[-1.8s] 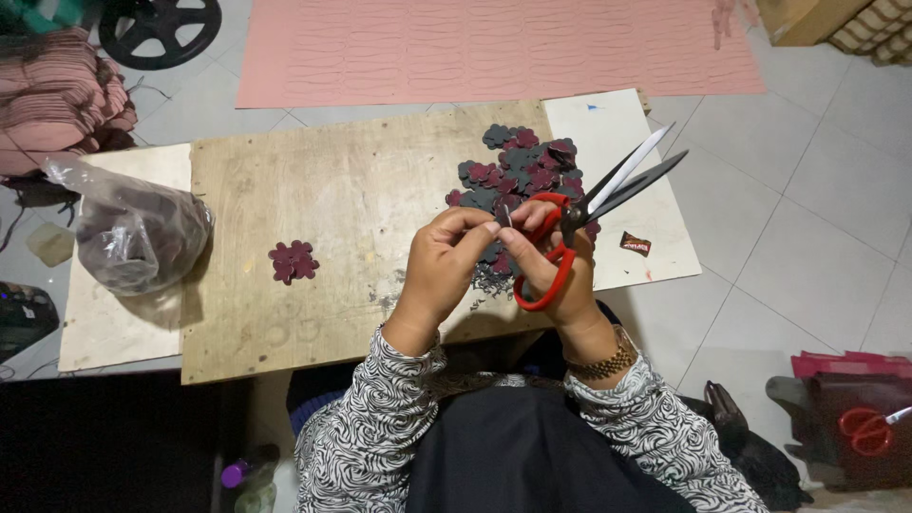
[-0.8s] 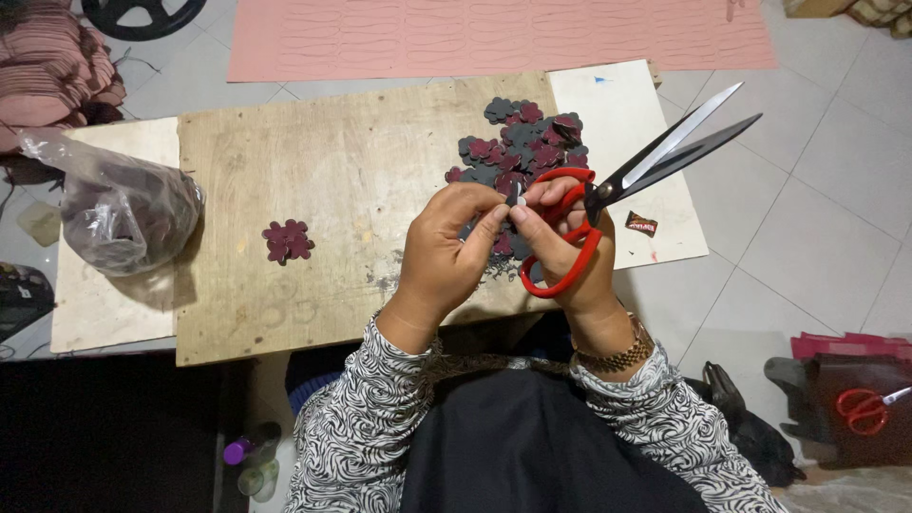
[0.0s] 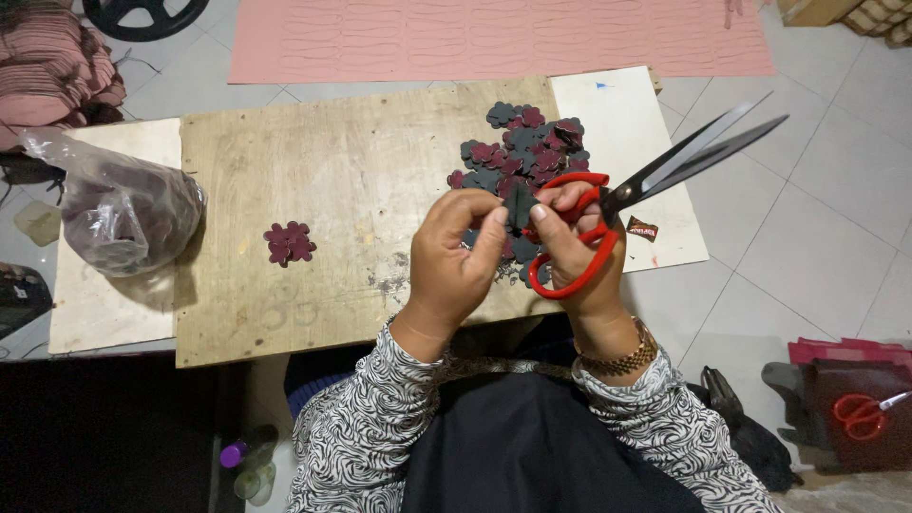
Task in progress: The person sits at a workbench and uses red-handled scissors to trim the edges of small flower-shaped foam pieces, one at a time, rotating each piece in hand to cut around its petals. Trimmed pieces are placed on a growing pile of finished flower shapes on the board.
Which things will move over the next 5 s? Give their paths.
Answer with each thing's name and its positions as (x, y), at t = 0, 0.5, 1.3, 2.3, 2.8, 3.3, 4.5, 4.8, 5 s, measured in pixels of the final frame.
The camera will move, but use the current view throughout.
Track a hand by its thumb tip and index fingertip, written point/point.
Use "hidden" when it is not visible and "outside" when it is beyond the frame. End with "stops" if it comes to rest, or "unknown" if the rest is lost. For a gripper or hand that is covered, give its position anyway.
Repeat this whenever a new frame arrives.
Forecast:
large red-handled scissors: (616, 201) (625, 190) (614, 208) (514, 268) (518, 262) (515, 255) (519, 267) stops
maroon and gray foam flower: (519, 208) (531, 199) (495, 206) (490, 204) (495, 208) (493, 206) (500, 236) stops
left hand: (499, 212)/(497, 209) (457, 203)/(455, 210) (480, 209)/(492, 203) (480, 214)/(457, 174) (486, 218)/(463, 175) (487, 214)/(461, 176) (502, 237)/(499, 236) stops
right hand: (541, 212)/(558, 203) (555, 202)/(568, 195) (541, 219)/(550, 213) (490, 320)/(482, 274) (498, 306)/(492, 284) (515, 291)/(498, 291) (531, 311)/(508, 306) (529, 309)/(505, 305) (523, 304)/(499, 299)

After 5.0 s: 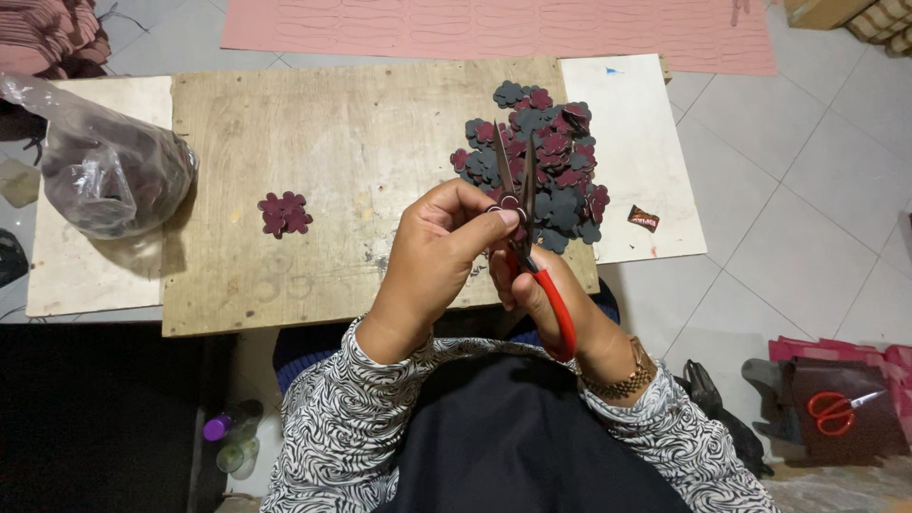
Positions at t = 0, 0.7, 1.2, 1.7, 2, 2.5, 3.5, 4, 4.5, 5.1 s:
large red-handled scissors: (522, 247) (520, 239) (517, 237) (516, 237) (512, 237) (508, 239) stops
maroon and gray foam flower: (507, 214) (509, 206) (501, 202) (491, 197) (483, 194) (474, 193) (476, 188) (486, 188) (485, 186) (476, 194)
left hand: (507, 215)/(500, 220) (507, 209)/(503, 213) (499, 201)/(497, 203) (487, 196)/(489, 197) (481, 194)/(483, 193) (471, 190)/(471, 188) (472, 196)/(452, 171) (481, 197)/(455, 173) (478, 196)/(449, 175) (471, 199)/(447, 177)
right hand: (528, 285)/(500, 282) (519, 264)/(500, 278) (518, 261)/(502, 281) (511, 264)/(501, 283) (508, 263)/(499, 284) (505, 265)/(499, 289) (495, 290)/(486, 281) (505, 281)/(488, 281) (513, 273)/(494, 285) (514, 276)/(510, 298)

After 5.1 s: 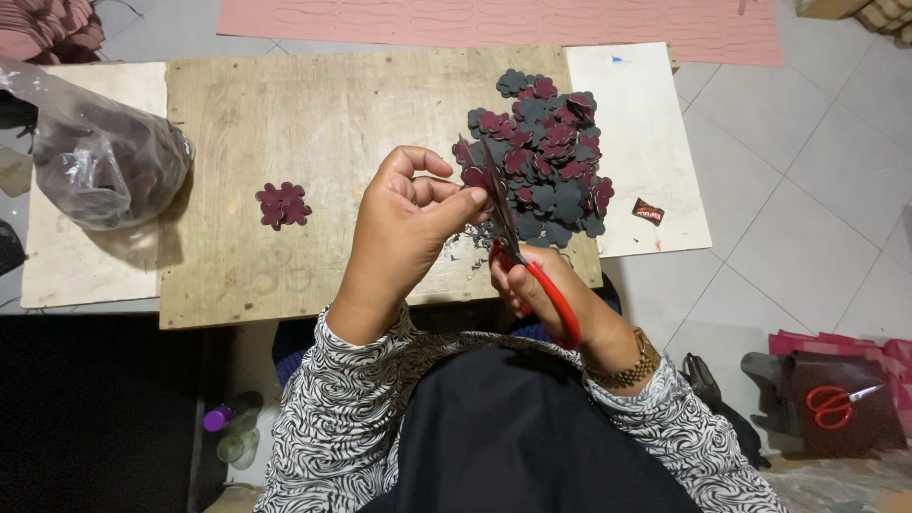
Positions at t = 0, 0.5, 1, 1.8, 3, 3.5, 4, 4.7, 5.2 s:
maroon and gray foam flower: (479, 187) (479, 197) (482, 199) (501, 215) (511, 210) (504, 207) (495, 206) (465, 193) (483, 187)
left hand: (473, 191)/(449, 169) (472, 197)/(447, 177) (477, 199)/(453, 179) (503, 216)/(498, 214) (507, 209)/(504, 216) (500, 206)/(495, 212) (490, 202)/(486, 208) (465, 186)/(467, 177) (482, 193)/(481, 186)
right hand: (517, 270)/(512, 292) (520, 280)/(502, 295) (521, 275)/(505, 295) (539, 287)/(509, 298) (535, 273)/(510, 286) (530, 271)/(507, 279) (524, 270)/(506, 282) (501, 268)/(498, 273) (502, 280)/(487, 268)

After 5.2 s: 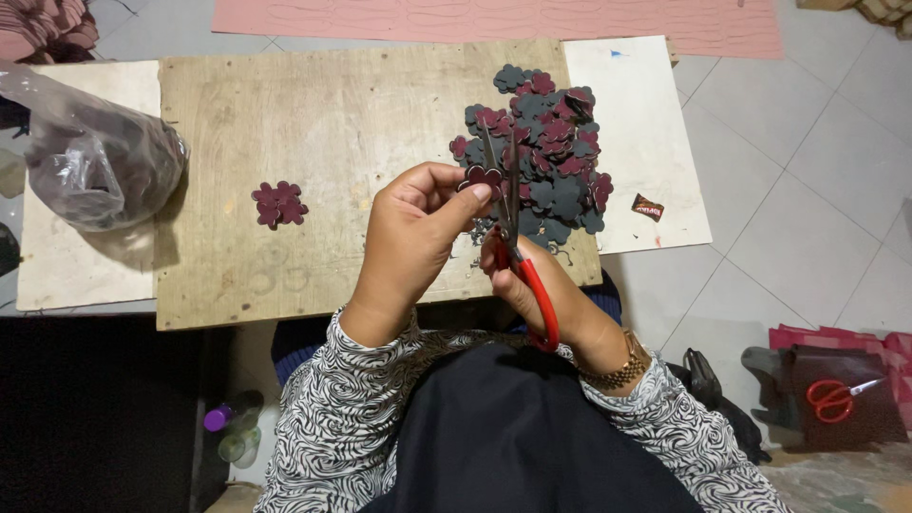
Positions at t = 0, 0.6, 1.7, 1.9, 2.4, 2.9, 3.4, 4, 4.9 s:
large red-handled scissors: (510, 237) (515, 233) (507, 239) (507, 239) (506, 242) (507, 239) (509, 245) (528, 246) (527, 259)
maroon and gray foam flower: (480, 184) (490, 183) (475, 183) (475, 184) (477, 186) (478, 188) (490, 198) (509, 207) (511, 230)
left hand: (480, 191)/(478, 183) (491, 192)/(482, 184) (474, 189)/(460, 173) (475, 190)/(466, 184) (474, 192)/(467, 191) (474, 193)/(468, 189) (487, 201)/(484, 191) (505, 205)/(500, 202) (508, 229)/(506, 231)
right hand: (500, 278)/(485, 266) (511, 267)/(495, 267) (519, 272)/(506, 287) (519, 274)/(508, 288) (522, 276)/(501, 289) (520, 273)/(509, 290) (527, 285)/(499, 286) (552, 300)/(504, 288) (538, 308)/(500, 296)

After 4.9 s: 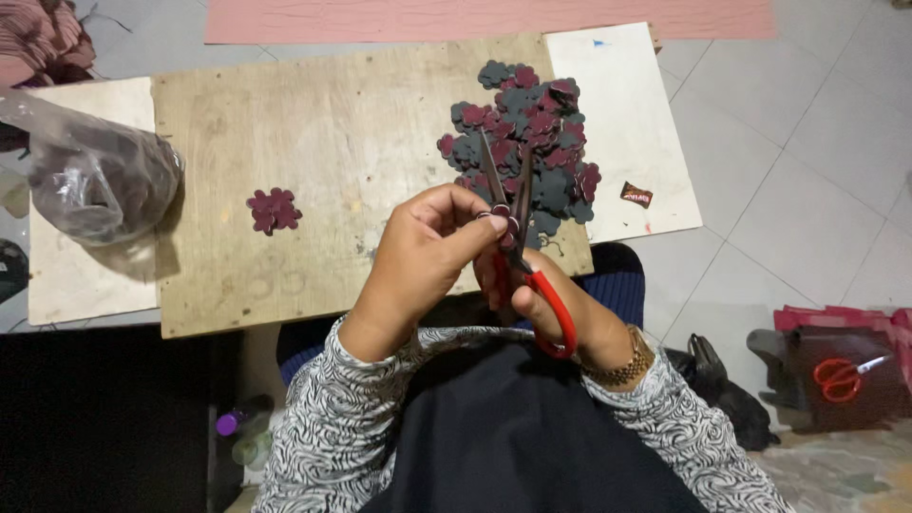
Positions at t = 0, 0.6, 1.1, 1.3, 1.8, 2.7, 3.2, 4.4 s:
maroon and gray foam flower: (497, 224) (491, 222) (500, 214) (498, 213) (493, 213) (477, 208) (480, 208) (468, 203)
left hand: (495, 222)/(493, 225) (491, 217)/(487, 218) (496, 209)/(495, 213) (494, 208)/(493, 209) (489, 207)/(486, 206) (473, 202)/(475, 201) (478, 201)/(477, 205) (469, 198)/(469, 196)
right hand: (525, 298)/(492, 289) (521, 293)/(495, 288) (519, 278)/(497, 280) (518, 277)/(495, 278) (525, 275)/(503, 283) (516, 287)/(491, 282) (515, 279)/(491, 276) (510, 276)/(497, 286)

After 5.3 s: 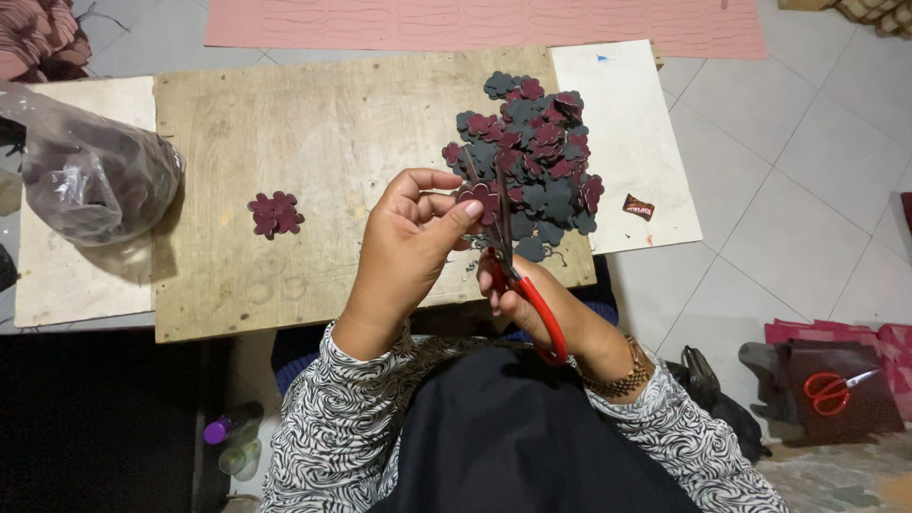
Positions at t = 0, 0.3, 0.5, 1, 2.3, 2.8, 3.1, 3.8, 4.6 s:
maroon and gray foam flower: (479, 204) (476, 209) (478, 210) (474, 208) (481, 220) (499, 227) stops
left hand: (474, 203)/(461, 179) (472, 214)/(448, 189) (474, 212)/(449, 188) (469, 213)/(444, 188) (477, 221)/(458, 190) (493, 225)/(490, 220) (496, 228)/(492, 226) (500, 227)/(494, 231) (500, 220)/(493, 224)
right hand: (506, 304)/(482, 285) (514, 306)/(482, 290) (513, 301)/(487, 295) (517, 297)/(501, 303) (520, 303)/(494, 299) (537, 309)/(494, 304) (531, 310)/(491, 301) (536, 300)/(499, 301) (527, 290)/(500, 294)

